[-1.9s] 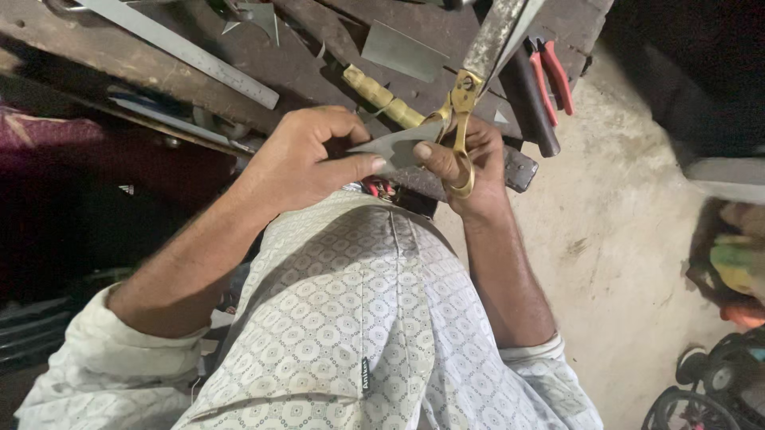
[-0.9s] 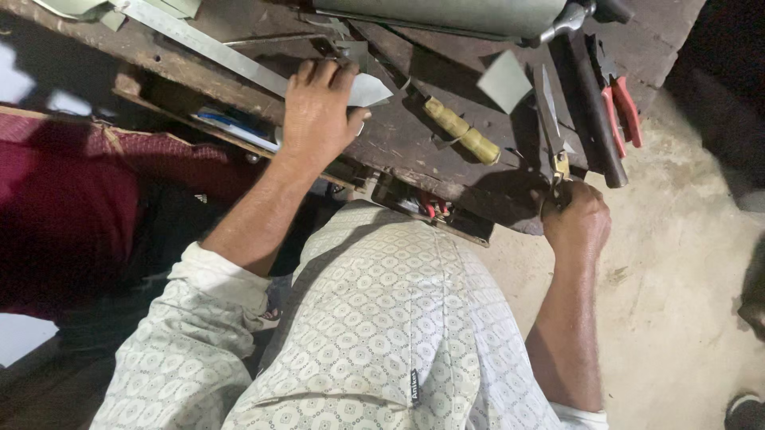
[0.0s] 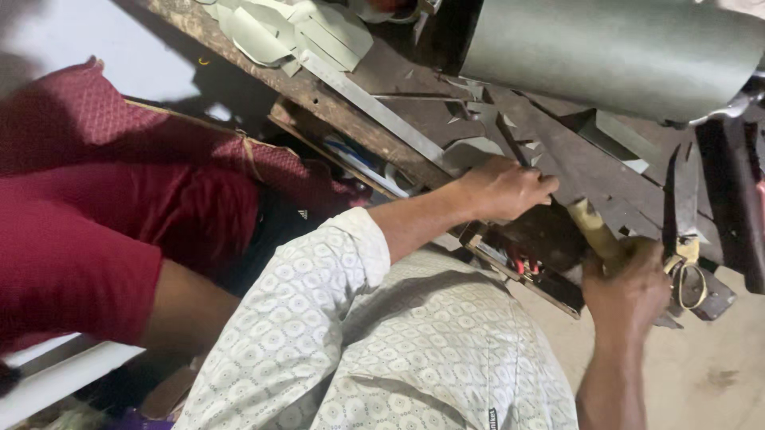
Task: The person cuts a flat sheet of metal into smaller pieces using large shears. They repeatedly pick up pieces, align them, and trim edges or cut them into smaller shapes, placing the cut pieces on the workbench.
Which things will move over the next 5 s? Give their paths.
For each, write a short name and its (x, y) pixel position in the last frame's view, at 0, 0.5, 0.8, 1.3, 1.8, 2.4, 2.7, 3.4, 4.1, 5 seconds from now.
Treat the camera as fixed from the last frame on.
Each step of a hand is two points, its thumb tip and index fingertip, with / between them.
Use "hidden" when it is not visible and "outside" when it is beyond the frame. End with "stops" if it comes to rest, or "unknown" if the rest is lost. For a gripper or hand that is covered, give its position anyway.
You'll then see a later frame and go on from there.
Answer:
yellow-handled file: (581, 213) (607, 318) (658, 348) (725, 386) (720, 388) (681, 378) (667, 368) (651, 370) (638, 334) (634, 302)
curved grey-green sheet piece: hidden hidden hidden (556, 250) (555, 251) (543, 246) (540, 246) (554, 248) (570, 260) (609, 251)
left hand: (566, 206)/(564, 181) (605, 235)/(591, 217) (583, 235)/(581, 219) (565, 245)/(578, 248) (569, 266)/(592, 259) (547, 247)/(567, 256) (549, 256)/(562, 252) (555, 251)/(572, 246) (571, 257)/(592, 255) (608, 257)/(637, 252)
right hand: (592, 240)/(626, 242) (620, 334)/(614, 337) (629, 350)/(641, 364) (636, 343)/(666, 358) (646, 356)/(663, 375) (604, 335)/(630, 357) (591, 329)/(616, 353) (591, 342)/(610, 363) (568, 297)/(582, 315) (552, 268)/(568, 285)

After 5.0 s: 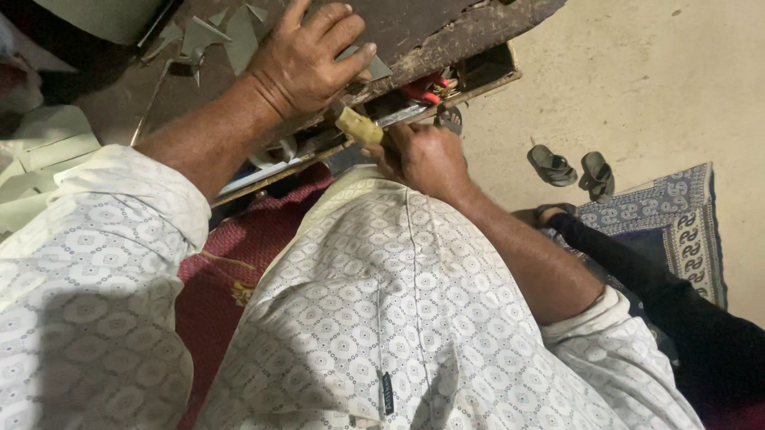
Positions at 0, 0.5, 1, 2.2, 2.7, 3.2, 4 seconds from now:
yellow-handled file: (348, 119) (355, 120) (346, 126) (470, 176) (436, 118) (293, 30) outside
curved grey-green sheet piece: (371, 66) (379, 56) (380, 54) (341, 103) (302, 99) (316, 108) (430, 73)
left hand: (378, 70)/(387, 39) (390, 64)/(393, 22) (391, 66)/(392, 22) (357, 124)/(351, 64) (326, 117)/(309, 65) (348, 131)/(289, 36) (436, 108)/(426, 17)
right hand: (346, 137)/(381, 128) (358, 137)/(391, 132) (343, 140)/(377, 126) (507, 199)/(524, 186) (480, 136)/(502, 128) (344, 32)/outside (468, 77)/(468, 42)

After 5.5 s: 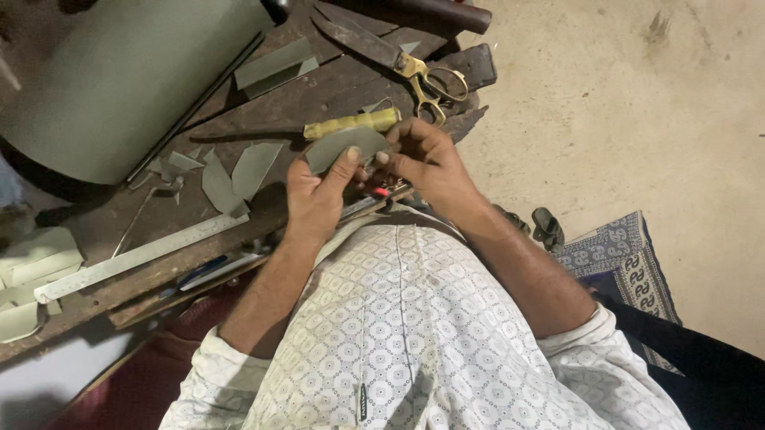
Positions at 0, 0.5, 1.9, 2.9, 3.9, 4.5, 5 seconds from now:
large brass-handled shears: (409, 67) (404, 67) (419, 186) (422, 185) (441, 172) (440, 186) (436, 188)
curved grey-green sheet piece: (344, 148) (333, 140) (359, 128) (355, 112) (406, 86) (396, 115) (398, 126)
left hand: (359, 149)/(364, 141) (339, 138)/(340, 129) (372, 138)/(362, 105) (364, 118)/(349, 85) (417, 90)/(409, 71) (410, 129)/(403, 83) (406, 150)/(409, 103)
right hand: (371, 148)/(377, 134) (427, 105)/(426, 65) (419, 249)/(420, 226) (423, 244)/(418, 222) (434, 220)/(425, 209) (429, 245)/(433, 212) (428, 246)/(435, 218)

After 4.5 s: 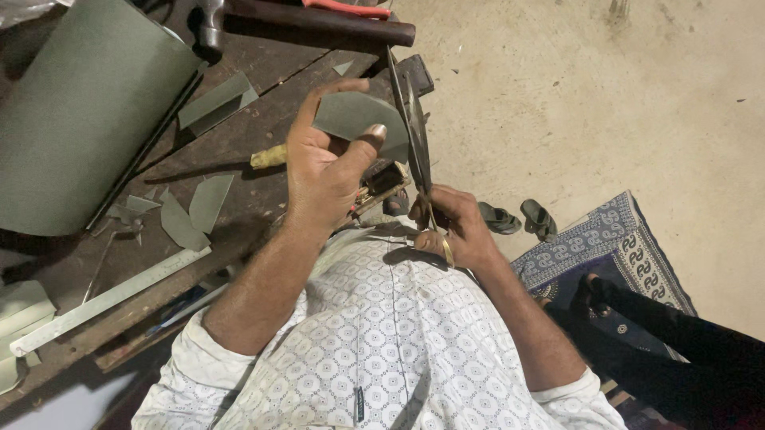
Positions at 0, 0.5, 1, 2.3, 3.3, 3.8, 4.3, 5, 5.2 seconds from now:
large brass-handled shears: (424, 189) (421, 191) (419, 203) (369, 192) (308, 204) (337, 149) (330, 104) (314, 118) (314, 118)
curved grey-green sheet piece: (361, 122) (365, 133) (360, 143) (152, 254) hidden hidden hidden hidden hidden
curved grey-green sheet piece: (209, 201) (209, 201) (209, 201) (209, 201) (200, 199) (37, 307) (29, 313) stops
folded rectangular grey-green sheet: (218, 103) (218, 103) (218, 103) (218, 103) (218, 103) (218, 103) (218, 103) (200, 119) (209, 111)
left hand: (378, 134)/(364, 89) (376, 156)/(373, 108) (372, 162)/(367, 131) (159, 255)/(124, 233) (187, 212)/(175, 202) (28, 323)/outside (168, 240)/(121, 229) (190, 228)/(127, 196) (181, 224)/(172, 213)
right hand: (414, 250)/(418, 216) (413, 250)/(420, 222) (408, 254)/(424, 233) (373, 230)/(390, 227) (322, 226)/(335, 222) (354, 174)/(370, 163) (368, 121)/(357, 100) (149, 124)/(106, 92) (149, 117)/(138, 105)

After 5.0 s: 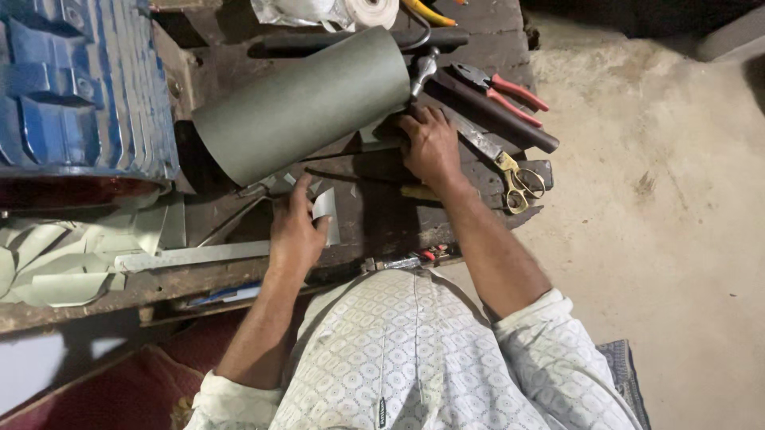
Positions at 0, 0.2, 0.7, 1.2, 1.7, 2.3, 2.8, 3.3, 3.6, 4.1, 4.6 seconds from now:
curved grey-green sheet piece: (325, 215) (330, 215) (421, 209) hidden hidden hidden hidden hidden hidden hidden hidden
folded rectangular grey-green sheet: (382, 134) (394, 131) (422, 187) (441, 194) (456, 235) (453, 226) (453, 235) (450, 234) (444, 240) (440, 235) (447, 230)
left hand: (335, 213)/(309, 166) (334, 207)/(330, 195) (429, 200)/(418, 193) (456, 197)/(449, 186) (473, 247)/(468, 226) (475, 234)/(482, 205) (471, 250)/(480, 240) (451, 248)/(465, 246) (454, 238)/(457, 226) (448, 218)/(442, 208) (457, 221)/(445, 210)
right hand: (392, 124)/(384, 91) (399, 120)/(399, 109) (449, 219)/(434, 208) (477, 245)/(471, 226) (526, 230)/(522, 228) (509, 251)/(507, 214) (551, 259)/(499, 231) (493, 251)/(478, 237) (480, 255)/(468, 232) (509, 239)/(476, 223) (493, 245)/(492, 230)

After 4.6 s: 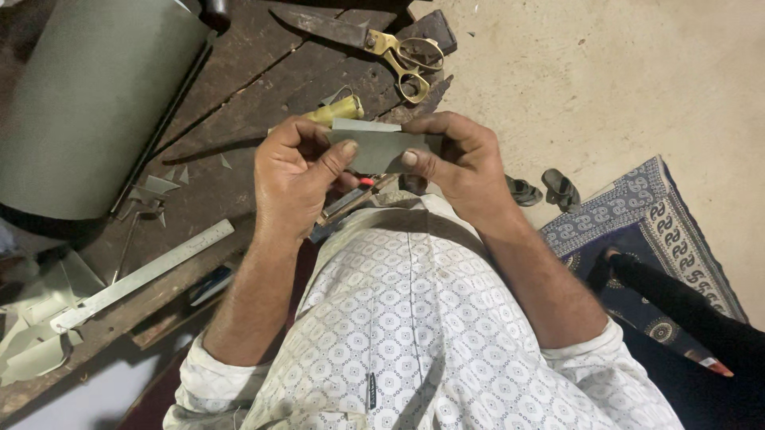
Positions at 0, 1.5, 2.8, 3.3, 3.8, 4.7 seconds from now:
curved grey-green sheet piece: hidden (373, 153) (370, 154) (372, 180) (370, 169) (353, 177)
folded rectangular grey-green sheet: (380, 147) (364, 143) (343, 142) (366, 144) (359, 164) (353, 168)
left hand: (352, 146)/(335, 136) (327, 177)/(343, 131) (317, 156)/(328, 133) (351, 173)/(354, 151) (354, 173)/(359, 161) (329, 180)/(346, 167)
right hand: (410, 157)/(407, 136) (419, 141)/(420, 134) (380, 188)/(385, 188) (377, 186)/(367, 168) (377, 185)/(375, 142) (368, 187)/(379, 192)

